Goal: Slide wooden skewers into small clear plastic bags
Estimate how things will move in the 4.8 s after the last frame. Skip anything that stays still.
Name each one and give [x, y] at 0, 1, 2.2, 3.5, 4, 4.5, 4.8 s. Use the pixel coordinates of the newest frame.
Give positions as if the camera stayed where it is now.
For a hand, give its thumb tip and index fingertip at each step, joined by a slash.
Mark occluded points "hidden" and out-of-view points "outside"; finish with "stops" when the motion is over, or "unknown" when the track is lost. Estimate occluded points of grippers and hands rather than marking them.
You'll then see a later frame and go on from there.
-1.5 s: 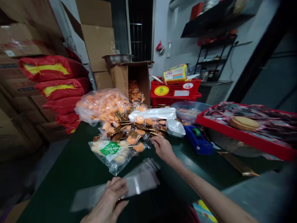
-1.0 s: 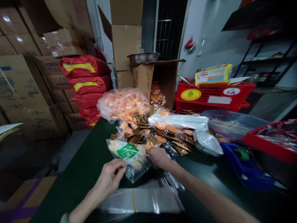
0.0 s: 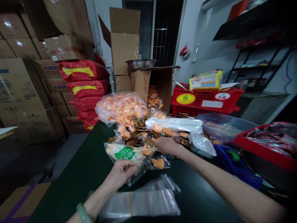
small bunch of wooden skewers: hidden [187, 156] [246, 179] [200, 185] [206, 185] [201, 183] [181, 186]
single wooden skewer: hidden [203, 172] [221, 174] stops
left hand: [140, 166]/[139, 172] [196, 151]/[189, 160] [207, 183]/[203, 180] [156, 198]/[168, 198] [158, 194]/[159, 201] [161, 189]/[159, 198] [166, 187]/[163, 194]

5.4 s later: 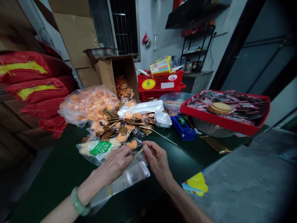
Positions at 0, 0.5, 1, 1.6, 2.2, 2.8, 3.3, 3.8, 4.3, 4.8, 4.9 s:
small bunch of wooden skewers: [135, 157] [130, 156] [126, 160] [153, 142] [162, 162] [165, 171] [162, 178] [144, 173] [153, 187] [140, 172] [146, 180]
small clear plastic bag: [122, 173] [118, 174] [119, 173] [151, 145] [164, 166] [166, 176] [162, 178] [144, 173] [154, 183] [138, 171] [144, 178]
left hand: [130, 159]/[129, 164] [127, 157]/[125, 164] [130, 169]/[127, 144] [128, 158]/[126, 145] [183, 152]/[174, 152] [191, 167]/[178, 164] [161, 148]/[163, 151] [148, 146]/[151, 152] [154, 154]/[158, 163] [146, 134]/[150, 135] [151, 135]/[155, 137]
right hand: [144, 145]/[143, 143] [136, 154]/[141, 137] [132, 147]/[134, 153] [167, 116]/[169, 116] [184, 131]/[184, 139] [187, 140]/[184, 140] [159, 140]/[164, 147] [151, 142]/[144, 145] [195, 144]/[192, 149] unknown

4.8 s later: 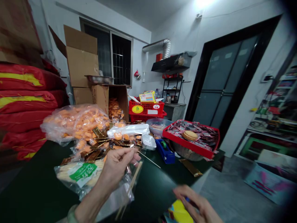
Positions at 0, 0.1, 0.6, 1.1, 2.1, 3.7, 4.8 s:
small bunch of wooden skewers: [130, 189] [135, 195] [131, 200] [128, 200] [138, 194] hidden hidden
small clear plastic bag: [129, 188] [133, 194] [131, 200] [128, 200] [138, 192] hidden hidden
single wooden skewer: [149, 160] [149, 160] [149, 160] [149, 160] [149, 160] [149, 160] [143, 155]
left hand: [137, 153]/[140, 155] [140, 155]/[143, 158] [138, 165]/[138, 164] [131, 163]/[133, 167] [144, 157]/[144, 156] [83, 193]/[84, 194] [86, 200]/[85, 210]

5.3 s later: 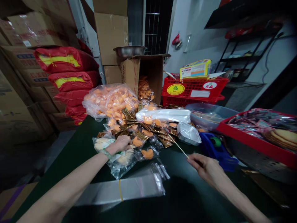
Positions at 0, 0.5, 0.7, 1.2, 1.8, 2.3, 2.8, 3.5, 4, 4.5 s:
single wooden skewer: [179, 147] [171, 145] [165, 138] [179, 153] hidden hidden hidden hidden hidden hidden
small bunch of wooden skewers: hidden [127, 141] [129, 126] [177, 142] [190, 152] [211, 155] [186, 160] [184, 157] [165, 162] [177, 176]
small clear plastic bag: hidden hidden hidden hidden hidden hidden hidden hidden [145, 173] [175, 180]
left hand: [132, 147]/[130, 148] [131, 137]/[130, 141] [132, 113]/[132, 116] [184, 125]/[177, 129] [194, 150]/[194, 157] [186, 154]/[186, 156] unknown
right hand: [188, 160]/[188, 164] [170, 147]/[168, 151] [164, 139]/[160, 141] [173, 142]/[173, 144] [193, 153]/[190, 150] [217, 152]/[209, 155] [201, 152]/[197, 155] [194, 149]/[189, 152] [176, 155]/[175, 161] [199, 159]/[189, 167]

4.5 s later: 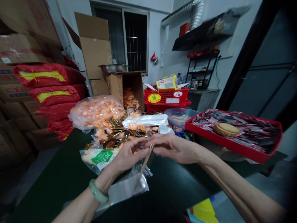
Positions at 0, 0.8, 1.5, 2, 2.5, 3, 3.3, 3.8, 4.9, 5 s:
small bunch of wooden skewers: [145, 164] [123, 190] [127, 194] [138, 196] [147, 188] [159, 196] [154, 198] [148, 200] [169, 114] hidden
small clear plastic bag: [144, 167] [123, 189] [126, 193] [136, 195] [144, 186] [152, 196] [149, 198] [144, 199] [168, 113] hidden
left hand: [149, 151]/[150, 142] [136, 158]/[136, 166] [139, 153]/[139, 166] [150, 164]/[155, 175] [150, 146]/[156, 150] [149, 160]/[150, 158] [144, 163]/[147, 166] [139, 156]/[143, 166] [120, 151]/[116, 164] [110, 164]/[107, 173]
right hand: [155, 148]/[151, 155] [137, 152]/[135, 154] [143, 152]/[137, 155] [182, 148]/[179, 153] [185, 192]/[179, 179] [160, 168]/[158, 162] [157, 165]/[156, 164] [160, 164]/[153, 167] [167, 109]/[168, 112] [171, 108]/[171, 108]

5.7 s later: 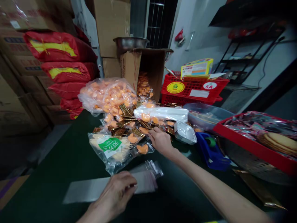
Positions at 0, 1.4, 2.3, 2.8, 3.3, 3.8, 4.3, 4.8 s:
small bunch of wooden skewers: hidden [134, 139] [205, 171] [179, 177] [182, 178] [170, 175] [151, 173] [194, 168]
small clear plastic bag: hidden hidden hidden [129, 185] [130, 182] [130, 183] [131, 183] [194, 169]
left hand: [134, 186]/[139, 191] [116, 152]/[119, 150] [193, 168]/[189, 165] [138, 192]/[147, 192] [135, 184]/[138, 186] [138, 180]/[135, 190] [146, 177]/[150, 177] [144, 184]/[143, 156]
right hand: [150, 137]/[148, 138] [143, 137]/[149, 143] [213, 155]/[219, 163] [196, 171]/[196, 175] [201, 172]/[201, 175] [192, 168]/[192, 171] [153, 172]/[153, 179] [212, 147]/[214, 152]

